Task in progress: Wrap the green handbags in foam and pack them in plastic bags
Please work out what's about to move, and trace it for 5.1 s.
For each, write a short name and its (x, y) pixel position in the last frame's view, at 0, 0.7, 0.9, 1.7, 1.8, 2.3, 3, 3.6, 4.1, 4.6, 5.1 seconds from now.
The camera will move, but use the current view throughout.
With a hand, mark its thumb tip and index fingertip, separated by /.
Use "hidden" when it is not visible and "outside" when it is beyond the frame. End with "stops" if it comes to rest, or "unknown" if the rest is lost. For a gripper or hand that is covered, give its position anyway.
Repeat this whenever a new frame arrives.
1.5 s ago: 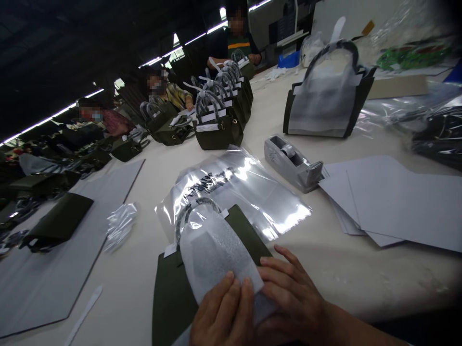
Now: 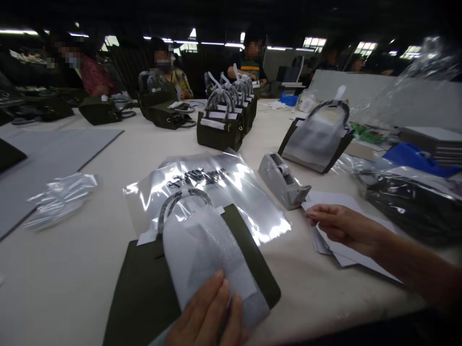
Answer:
green handbag with wrapped handles: (189, 279) (173, 289) (172, 289) (180, 292) (185, 300) (191, 306) (190, 294) (177, 263) (169, 250) (175, 252) (165, 293)
white foam sheet: (209, 264) (198, 265) (197, 264) (200, 264) (195, 268) (196, 301) (186, 290) (199, 237) (177, 239) (186, 242) (165, 287)
piece of clear tape: (309, 220) (234, 300) (232, 300) hidden hidden hidden hidden hidden hidden hidden hidden
left hand: (240, 326)/(238, 303) (234, 324)/(239, 306) (234, 326)/(235, 308) outside/(260, 327) outside/(264, 321) outside (138, 325)/(137, 332) (150, 325)/(142, 320) unknown
right hand: (304, 216)/(307, 221) (230, 289)/(236, 305) (233, 302)/(235, 296) (233, 279)/(221, 261) (221, 274)/(213, 241) (164, 306)/(187, 226) (155, 303)/(116, 306) (199, 216)/(190, 219) (153, 248)/(166, 226) (155, 238)/(175, 237) (146, 289)/(130, 267)

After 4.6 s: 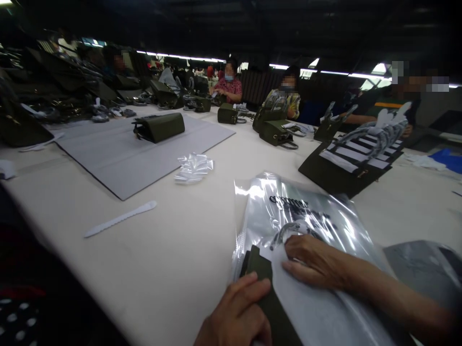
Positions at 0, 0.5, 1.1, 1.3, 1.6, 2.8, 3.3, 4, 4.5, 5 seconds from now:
green handbag with wrapped handles: (307, 303) outside outside outside outside hidden hidden outside outside outside
white foam sheet: (325, 303) outside outside outside outside hidden hidden outside outside outside
left hand: (269, 343)/(268, 338) outside outside outside outside unknown
right hand: (283, 263)/(295, 274) outside/(288, 297) outside outside outside outside outside unknown

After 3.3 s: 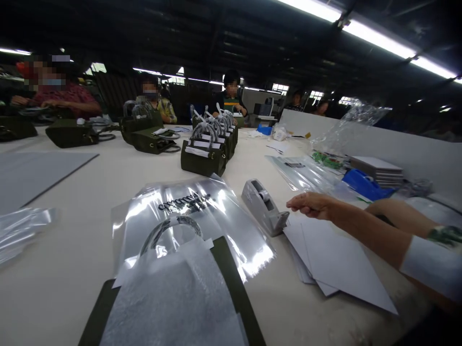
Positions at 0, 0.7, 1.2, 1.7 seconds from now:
piece of clear tape: (288, 210) outside outside outside
right hand: (287, 205)/(292, 207) outside outside outside

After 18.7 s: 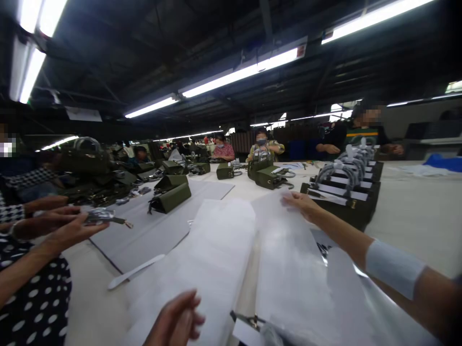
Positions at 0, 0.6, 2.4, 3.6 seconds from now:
green handbag with wrapped handles: (282, 336) (282, 336) (282, 336) outside
white foam sheet: (292, 259) (288, 262) outside outside
right hand: (282, 198)/(281, 198) (283, 222)/(274, 224) outside/(307, 296) (411, 334)/(387, 315)

